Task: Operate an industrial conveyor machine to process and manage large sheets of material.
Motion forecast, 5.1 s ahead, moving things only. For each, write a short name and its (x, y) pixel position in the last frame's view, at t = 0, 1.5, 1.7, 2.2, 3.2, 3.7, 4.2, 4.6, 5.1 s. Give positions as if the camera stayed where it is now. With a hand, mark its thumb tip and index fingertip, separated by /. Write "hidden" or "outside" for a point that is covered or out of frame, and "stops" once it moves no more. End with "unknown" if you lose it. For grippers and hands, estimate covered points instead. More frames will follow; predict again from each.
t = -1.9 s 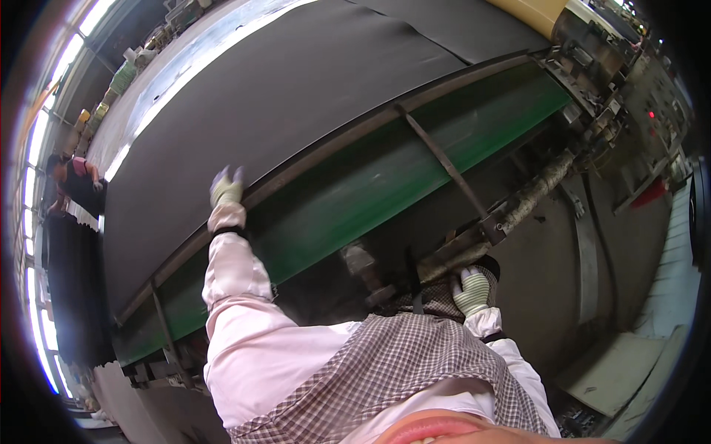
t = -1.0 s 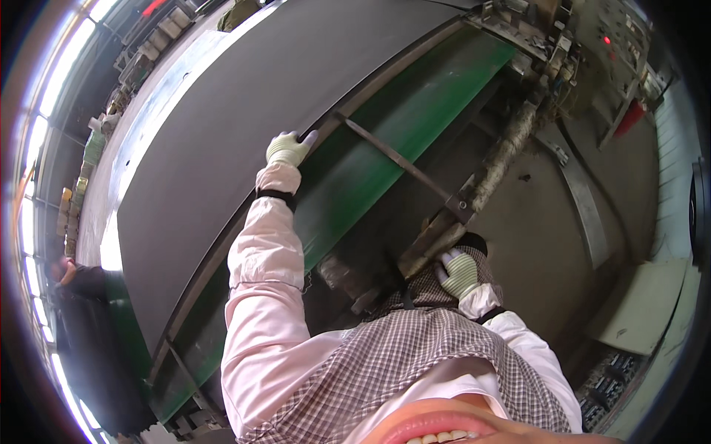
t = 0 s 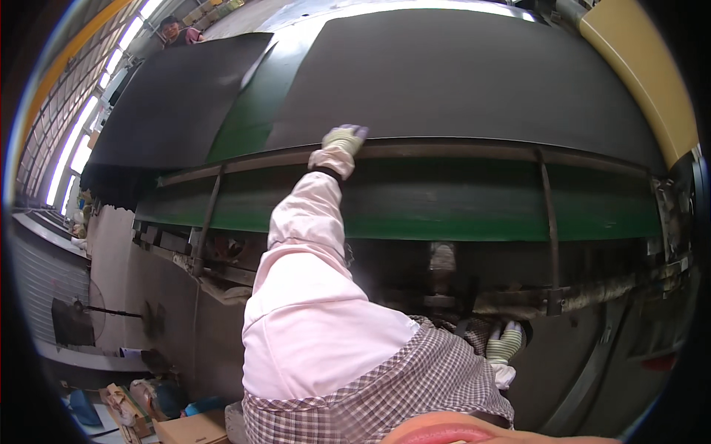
large dark gray sheet: (467, 78) (586, 115) (586, 115) (586, 115) hidden hidden hidden hidden hidden
large dark gray sheet: (178, 105) (319, 82) (394, 70) (436, 68) (520, 82) (481, 93) (461, 77) (491, 86) (528, 98)
large dark gray sheet: hidden hidden hidden hidden hidden (200, 89) (200, 89) (200, 89) (259, 88)
left hand: (364, 132)/(357, 128) (395, 126)/(393, 120) (476, 133)/(474, 121) (351, 126)/(340, 122) (542, 147)/(527, 137) (564, 151)/(563, 143) (376, 128)/(365, 119) (421, 131)/(413, 116) (346, 132)/(337, 124)

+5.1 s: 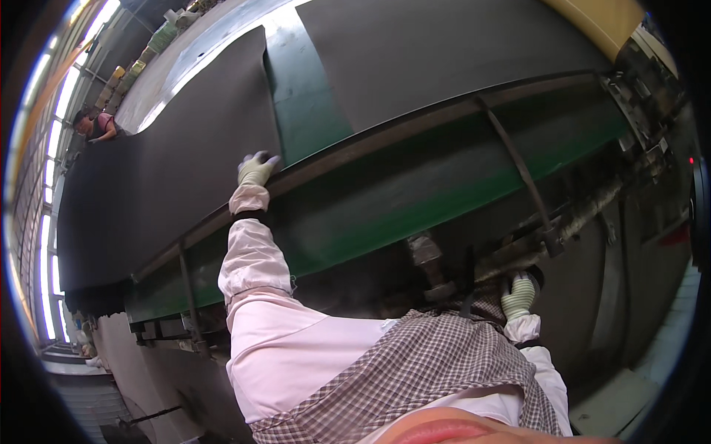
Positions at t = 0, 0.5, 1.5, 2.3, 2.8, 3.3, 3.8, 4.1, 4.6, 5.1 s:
large dark gray sheet: (172, 161) (288, 85) (380, 43) (465, 33) (391, 53) (385, 67) (419, 50) stops
large dark gray sheet: hidden hidden hidden hidden (123, 187) (123, 187) (123, 187) (183, 158) (273, 102) (316, 68)
left hand: (277, 159)/(266, 153) (413, 103)/(399, 96) (318, 140)/(311, 134) (478, 100)/(455, 87) (506, 88)/(490, 80) (300, 143)/(286, 138) (282, 142)/(259, 140) (304, 147)/(289, 140) (414, 101)/(402, 95) (265, 154)/(258, 154)

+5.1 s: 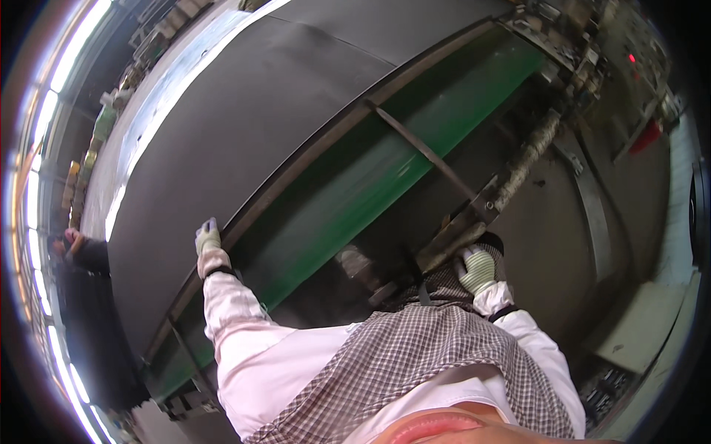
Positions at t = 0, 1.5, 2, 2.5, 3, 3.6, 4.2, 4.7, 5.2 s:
large dark gray sheet: (228, 128) (314, 57) (273, 105) (283, 93) (311, 74) (311, 74) (311, 74) (311, 74) hidden
large dark gray sheet: hidden (118, 282) (118, 282) (118, 282) (153, 252) (189, 187) (212, 127) (246, 108) (288, 70)
left hand: (213, 218)/(208, 219) (433, 64)/(410, 60) (375, 91)/(361, 82) (256, 182)/(247, 179) (245, 198)/(229, 199) (326, 119)/(321, 114) (210, 221)/(200, 218) (275, 172)/(261, 166) (351, 112)/(330, 111)

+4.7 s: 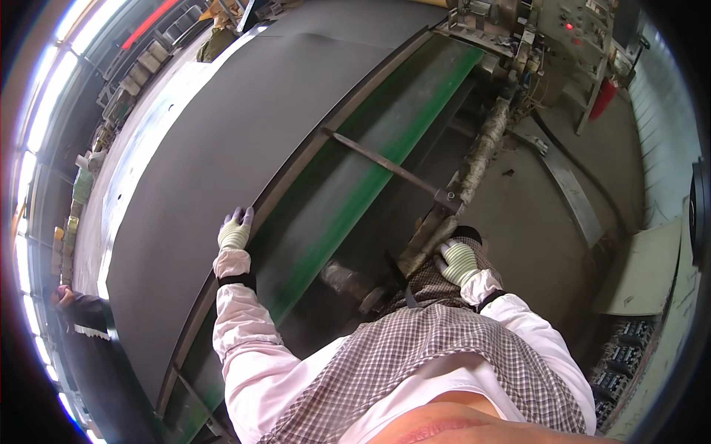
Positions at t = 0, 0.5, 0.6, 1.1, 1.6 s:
large dark gray sheet: (217, 150) (248, 109) (261, 95) (282, 77) (237, 159)
left hand: (251, 210)/(238, 207) (311, 143)/(293, 146) (326, 130)/(306, 133) (373, 87)/(352, 87) (242, 204)/(232, 203)

